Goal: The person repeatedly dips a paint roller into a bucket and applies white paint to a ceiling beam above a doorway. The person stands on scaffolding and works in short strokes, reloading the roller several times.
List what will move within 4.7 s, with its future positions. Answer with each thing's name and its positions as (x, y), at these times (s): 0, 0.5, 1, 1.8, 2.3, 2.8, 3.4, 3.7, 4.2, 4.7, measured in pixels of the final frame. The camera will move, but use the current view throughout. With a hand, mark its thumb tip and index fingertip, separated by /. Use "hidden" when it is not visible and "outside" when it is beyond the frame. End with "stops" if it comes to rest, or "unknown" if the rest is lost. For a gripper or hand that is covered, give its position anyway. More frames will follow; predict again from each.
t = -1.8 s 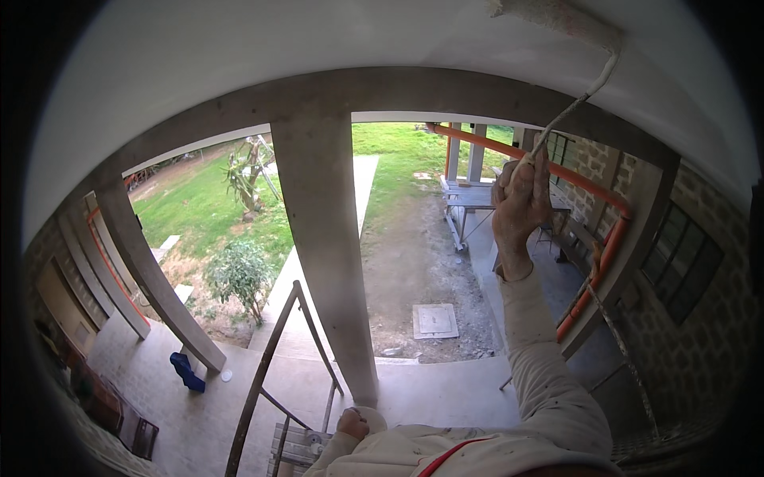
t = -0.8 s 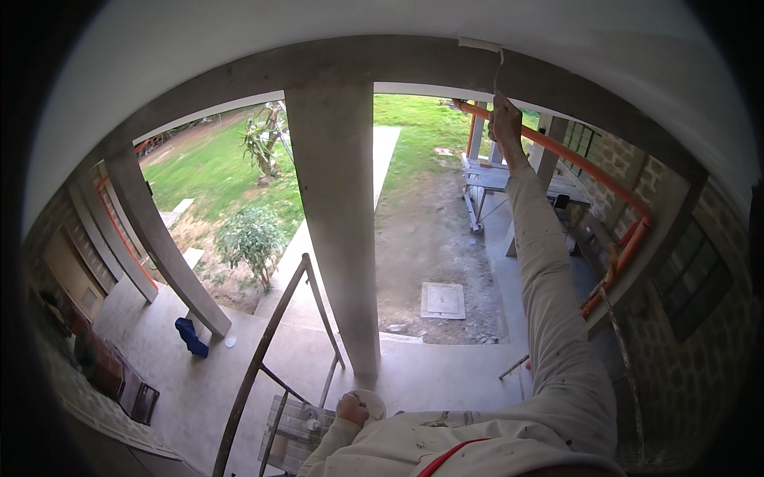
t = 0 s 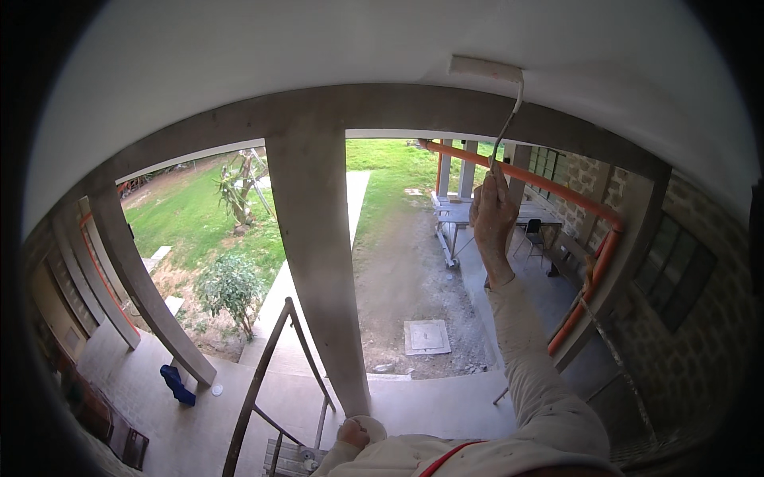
small paint roller with wire handle: (517, 107) (593, 111) (528, 106) (455, 105) (449, 104) (493, 104) (562, 102) (521, 100) (466, 101) (439, 103)
small bucket of white paint: (365, 433) (369, 434) (366, 435) (363, 445) (363, 443) (362, 440) (363, 442) (363, 442) (362, 445) (358, 447)
right hand: (487, 179)/(488, 159) (516, 199)/(531, 167) (490, 180)/(495, 157) (446, 141)/(445, 133) (442, 144)/(435, 137) (462, 179)/(466, 157) (490, 197)/(501, 164) (474, 185)/(480, 157) (449, 159)/(453, 147) (433, 135)/(427, 134)

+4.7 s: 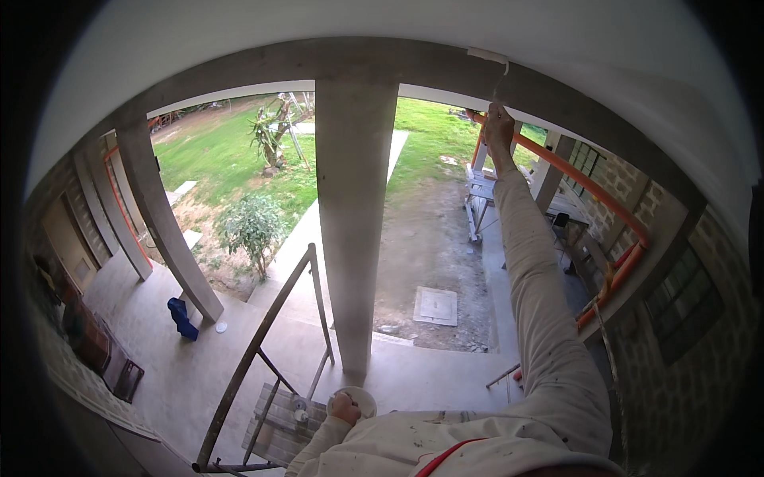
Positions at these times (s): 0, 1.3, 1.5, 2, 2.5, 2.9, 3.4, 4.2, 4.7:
small paint roller with wire handle: (503, 76) (609, 85) (616, 88) (524, 73) (492, 72) (489, 71) (526, 66) (522, 60) (559, 60)
right hand: (491, 106)/(485, 104) (524, 172)/(535, 140) (527, 173)/(540, 139) (493, 135)/(496, 119) (477, 106)/(478, 99) (473, 103)/(473, 95) (479, 147)/(482, 124) (473, 146)/(485, 119) (478, 148)/(489, 116)

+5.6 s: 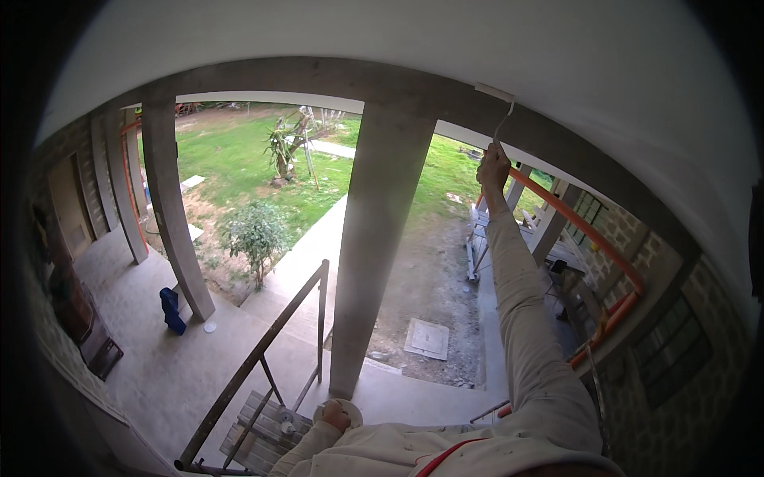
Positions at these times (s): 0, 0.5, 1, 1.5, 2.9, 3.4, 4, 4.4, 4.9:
small paint roller with wire handle: (509, 114) (513, 116) (562, 123) (601, 138) (422, 407) (407, 421) (408, 429) (407, 430) (402, 433)
small bucket of white paint: (340, 417) (340, 413) (350, 408) (349, 407) (387, 401) (377, 417) (376, 417) (376, 416) (370, 421)
left hand: (347, 414)/(340, 409) (348, 409)/(345, 407) (354, 407)/(349, 405) (355, 406)/(351, 404) (404, 391)/(404, 388) (403, 407)/(402, 407) (404, 411)/(400, 412) (402, 411)/(400, 414) (398, 415)/(396, 417)
right hand: (493, 145)/(490, 138) (493, 156)/(492, 146) (513, 180)/(517, 162) (526, 200)/(532, 175) (441, 429)/(442, 425) (413, 430)/(413, 433) (416, 430)/(420, 437) (410, 435)/(418, 439) (406, 440)/(412, 443)

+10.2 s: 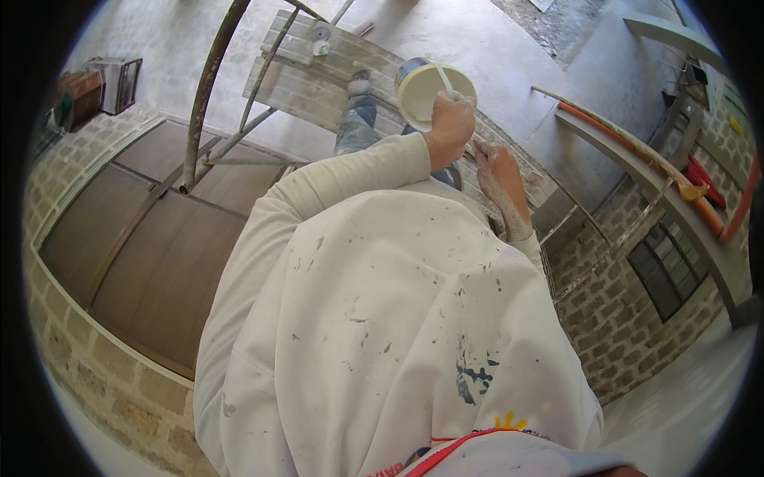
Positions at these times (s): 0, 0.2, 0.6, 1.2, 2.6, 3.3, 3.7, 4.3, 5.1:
small paint roller with wire handle: (463, 130) (468, 123) (482, 131) (530, 141) hidden hidden hidden hidden hidden
small bucket of white paint: (434, 94) (441, 97) (463, 103) (462, 100) (448, 78) (442, 85) (438, 69) (433, 90) (425, 80)
left hand: (473, 103)/(466, 98) (478, 105)/(472, 101) (487, 105)/(484, 103) (477, 85)/(479, 90) (447, 79)/(444, 73) (446, 83)/(441, 75) (440, 66)/(437, 62) (437, 93)/(434, 87) (427, 81)/(422, 73)
right hand: (477, 146)/(474, 145) (474, 140)/(470, 140) (493, 152)/(489, 150) (542, 189)/(533, 179) unknown

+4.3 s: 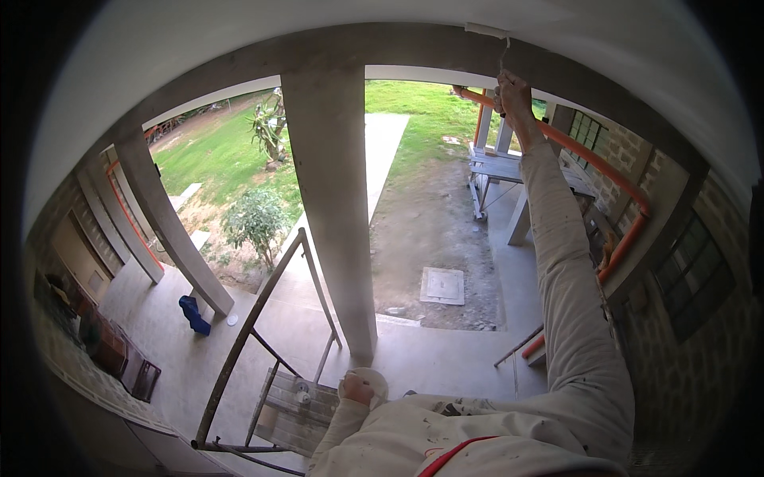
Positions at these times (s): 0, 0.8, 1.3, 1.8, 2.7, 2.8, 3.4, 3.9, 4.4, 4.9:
small paint roller with wire handle: (505, 50) (543, 54) (604, 68) (627, 73) (515, 53) (509, 52) (518, 53) (587, 62) (613, 67) (583, 57)
left hand: (367, 388)/(365, 386) (363, 387)/(359, 384) (360, 381)/(356, 377) (360, 379)/(355, 373) (362, 386)/(360, 385) stops
right hand: (499, 75)/(493, 74) (523, 115)/(517, 102) (549, 146)/(553, 122) (557, 148)/(569, 120) (505, 90)/(503, 83) (501, 85)/(498, 80) (507, 94)/(503, 86) (537, 134)/(542, 113) (560, 141)/(571, 113) (539, 124)/(546, 105)

